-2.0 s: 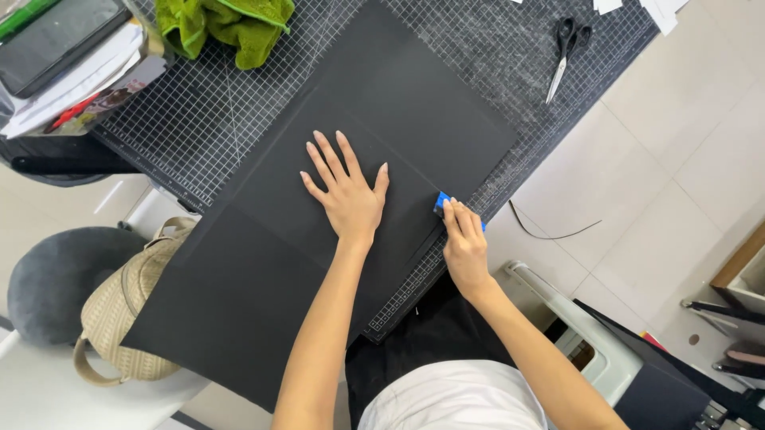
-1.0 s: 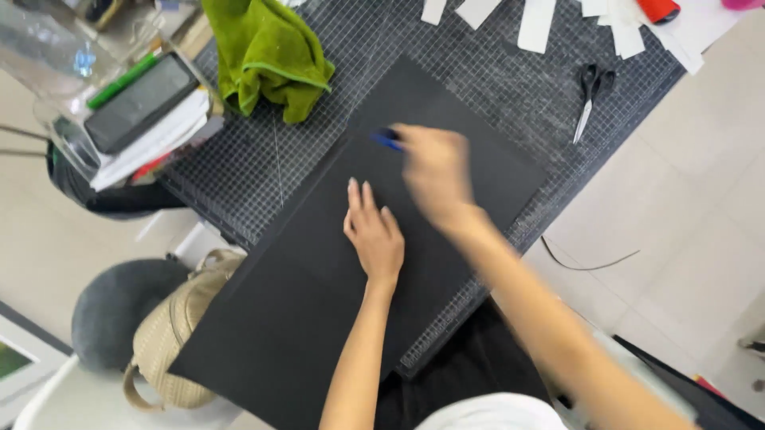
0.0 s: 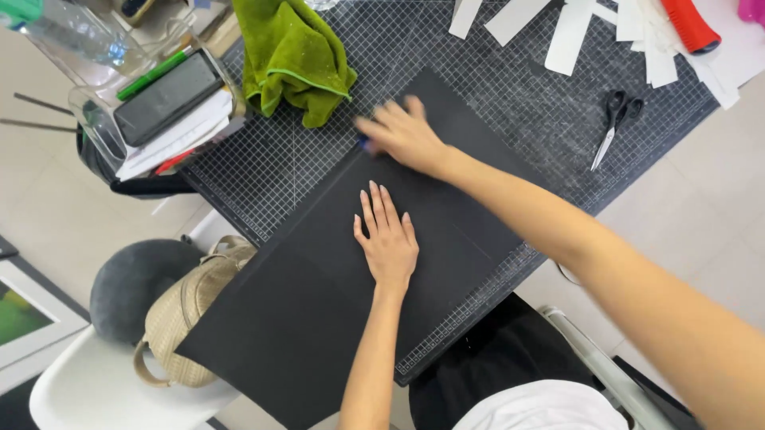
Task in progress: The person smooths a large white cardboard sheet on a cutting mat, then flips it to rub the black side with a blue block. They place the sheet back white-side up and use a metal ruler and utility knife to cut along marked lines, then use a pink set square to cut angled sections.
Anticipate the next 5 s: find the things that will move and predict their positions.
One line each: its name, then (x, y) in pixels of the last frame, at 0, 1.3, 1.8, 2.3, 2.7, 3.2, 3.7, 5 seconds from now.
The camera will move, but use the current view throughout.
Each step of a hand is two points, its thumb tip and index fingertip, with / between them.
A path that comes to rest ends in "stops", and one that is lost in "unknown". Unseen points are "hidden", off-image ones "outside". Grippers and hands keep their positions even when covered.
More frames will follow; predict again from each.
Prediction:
blue squeegee block: (366, 143) (426, 69) (366, 134) (455, 95) (421, 171) (512, 148) (472, 225) (358, 147)
left hand: (406, 215)/(384, 188) (385, 216)/(367, 192) (386, 219)/(369, 194) (385, 223)/(368, 198) (384, 220)/(366, 196) (384, 217)/(367, 195) (385, 215)/(369, 193) (424, 229)/(419, 195)
right hand: (369, 145)/(357, 122) (423, 72)/(439, 47) (363, 140)/(368, 109) (448, 103)/(471, 78) (421, 174)/(435, 149) (507, 152)/(531, 132) (465, 232)/(479, 210) (359, 157)/(342, 137)

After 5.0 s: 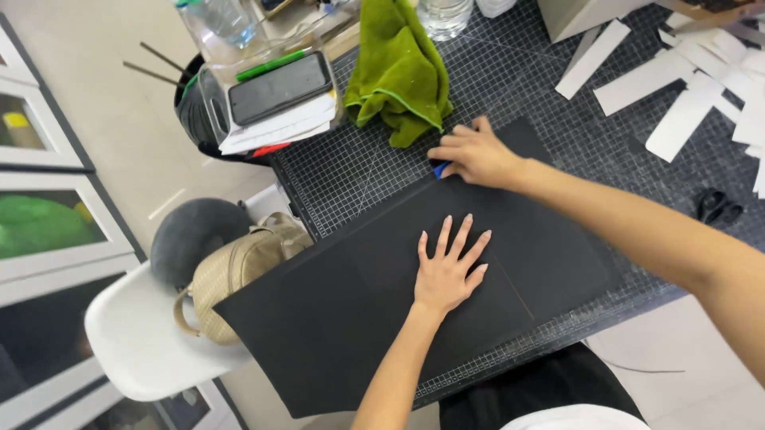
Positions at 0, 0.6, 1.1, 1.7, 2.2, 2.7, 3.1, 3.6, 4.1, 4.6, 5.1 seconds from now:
large black and white cardboard sheet: (412, 272) (407, 280) (405, 288) (401, 290) (399, 290) (402, 286) (417, 285) (415, 278) (409, 285) (413, 287) (403, 294)
blue squeegee block: (442, 170) (413, 189) (512, 177) (520, 290) (512, 279) (517, 225) (498, 134) (513, 184) (461, 148) (529, 180) (600, 242)
left hand: (485, 266)/(491, 233) (486, 266)/(490, 234) (466, 251)/(454, 222) (479, 273)/(448, 254) (482, 274)/(452, 254) (484, 275)/(455, 254) (487, 274)/(459, 253) (485, 274)/(457, 253) (476, 279)/(451, 258) (459, 299)/(449, 267) (458, 297)/(453, 264)
right hand: (440, 179)/(429, 156) (413, 190)/(394, 175) (517, 176)/(534, 155) (530, 283)/(512, 275) (518, 265)/(501, 252) (515, 211)/(506, 190) (486, 138)/(489, 114) (504, 179)/(505, 159) (468, 155)/(467, 147) (527, 179)/(540, 151) (591, 241)/(618, 221)

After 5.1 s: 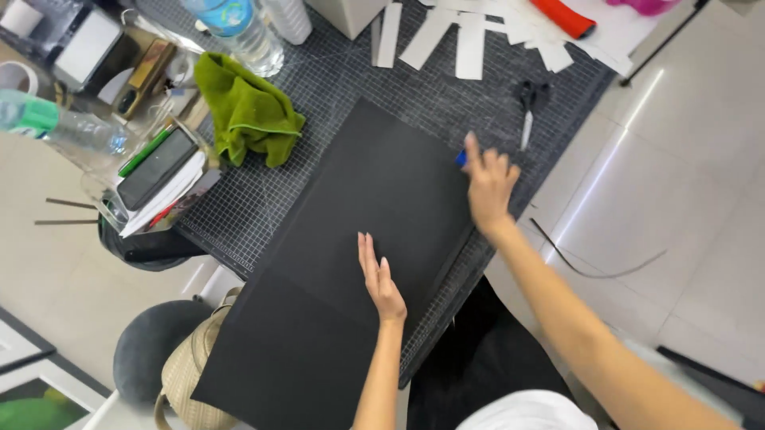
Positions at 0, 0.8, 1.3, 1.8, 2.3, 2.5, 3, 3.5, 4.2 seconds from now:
large black and white cardboard sheet: (335, 281) (351, 274) (352, 275) (354, 276) (346, 314) (331, 291) (352, 263) (345, 253) (353, 229)
blue squeegee block: (464, 159) (554, 124) (536, 132) (536, 132) (536, 132) (536, 132) (532, 120) (538, 118) (538, 118)
left hand: (380, 259)/(366, 235) (361, 191)/(326, 183) (391, 330)/(379, 322) (349, 423)/(305, 422) outside (203, 379)/(185, 360) (385, 292)/(351, 275) (459, 170)/(426, 147) (453, 119)/(433, 98)
right hand: (468, 165)/(469, 137) (500, 123)/(498, 101) (462, 165)/(455, 151) (466, 158)/(452, 167) (440, 40)/(435, 29) (416, 72)/(421, 63) (532, 128)/(533, 114) (542, 58)/(543, 39) outside

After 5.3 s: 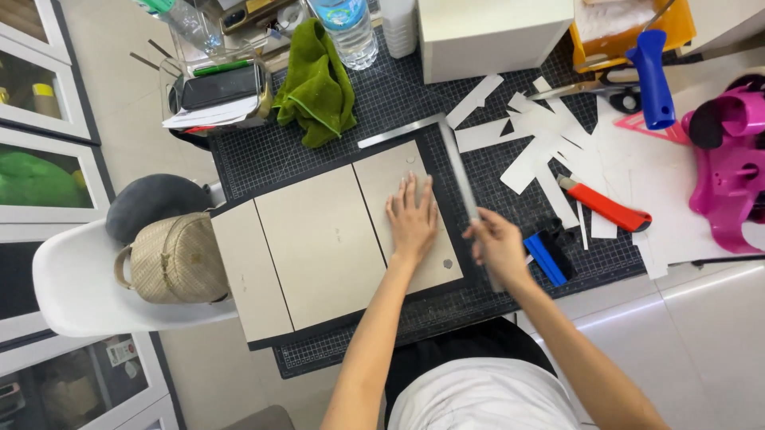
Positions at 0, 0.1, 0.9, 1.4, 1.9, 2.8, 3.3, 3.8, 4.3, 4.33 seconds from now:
L-shaped metal ruler: (458, 167) (438, 176) (434, 184) (434, 181) (432, 183) (442, 215) (431, 178) stops
red utility knife: (606, 205) (606, 205) (606, 205) (606, 205) (589, 198) (414, 140) (439, 227) (485, 316) (561, 230) (558, 227)
left hand: (435, 202)/(432, 177) (430, 198)/(424, 175) (451, 195)/(433, 150) (444, 195)/(429, 157) (446, 226)/(424, 158) (434, 228)/(426, 161) (440, 226)/(421, 163) (437, 224)/(419, 161) (377, 260)/(352, 232) (359, 269)/(333, 244)
right hand: (473, 223)/(473, 211) (454, 231)/(458, 218) (459, 263)/(458, 237) (463, 266)/(458, 241) (588, 211)/(598, 196) (429, 159)/(418, 139) (456, 249)/(448, 224) (490, 336)/(480, 305) (550, 230)/(577, 219) (534, 232)/(559, 221)

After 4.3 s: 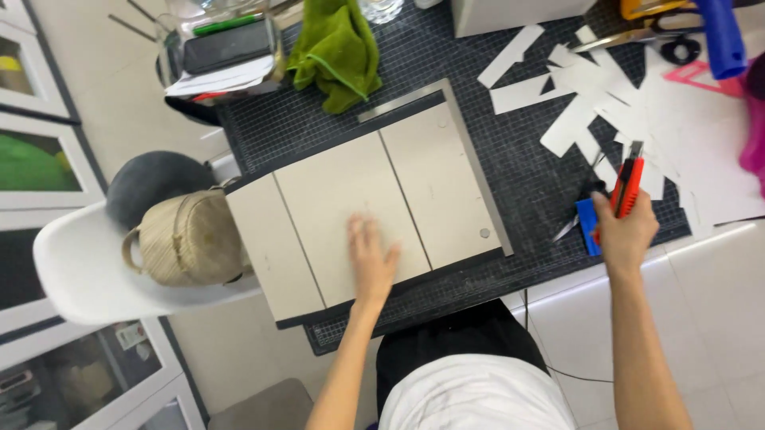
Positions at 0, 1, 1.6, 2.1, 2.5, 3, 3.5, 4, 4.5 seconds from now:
large black and white cardboard sheet: (335, 221) (314, 263) (345, 359) (405, 297) (414, 298) (445, 309) (429, 281) (436, 263) (435, 268)
L-shaped metal ruler: (469, 143) (471, 154) (490, 190) (480, 246) (465, 274) (444, 228) (344, 149) (352, 144) (365, 148)
red utility knife: (625, 191) (527, 214) (563, 270) (552, 311) (528, 333) (527, 268) (406, 159) (399, 166) (431, 150)
left hand: (397, 244)/(368, 219) (227, 374)/(229, 366) outside/(425, 408) (471, 394)/(462, 379) outside/(423, 424) outside/(476, 414) (448, 357)/(416, 342) (362, 139)/(337, 124) (376, 148)/(329, 127)
right hand: (588, 197)/(615, 185) (516, 227)/(525, 212) (542, 270)/(543, 254) (531, 312)/(526, 287) (517, 333)/(518, 320) (517, 271)/(506, 249) (415, 181)/(412, 157) (415, 185)/(405, 157) (431, 166)/(430, 147)

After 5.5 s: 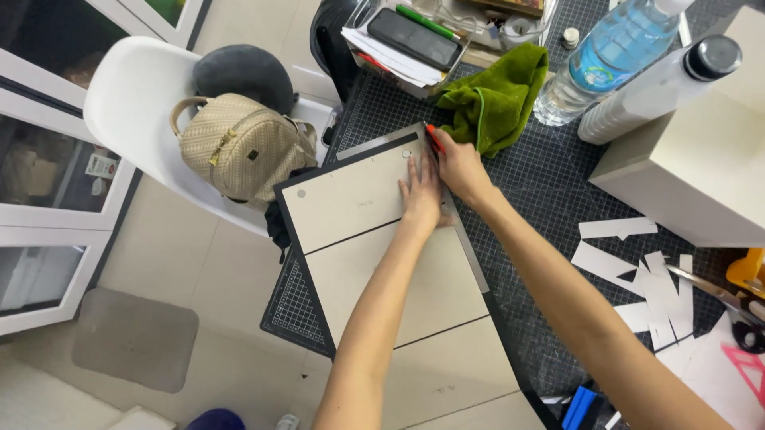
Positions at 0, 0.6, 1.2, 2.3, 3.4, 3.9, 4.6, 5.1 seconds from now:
large black and white cardboard sheet: (418, 340) (415, 345) (415, 344) (392, 338) (370, 309) stops
L-shaped metal ruler: (454, 209) (443, 195) (446, 198) (460, 120) (412, 240) (419, 242) (421, 239) (438, 274)
red utility knife: (434, 139) (466, 234) (508, 259) (537, 214) (459, 286) (483, 308) (483, 310) (413, 213)
left hand: (452, 229)/(432, 162) (449, 226)/(428, 161) (447, 228)/(419, 176) (269, 258)/(267, 259) (424, 248)/(412, 218) (423, 247)/(415, 215) (433, 252)/(406, 213) (427, 256)/(405, 215)
right hand: (439, 151)/(430, 130) (475, 251)/(464, 227) (480, 289)/(502, 266) (514, 247)/(530, 224) (463, 310)/(464, 297) (466, 333)/(472, 311) (474, 329)/(482, 313) (417, 228)/(408, 202)

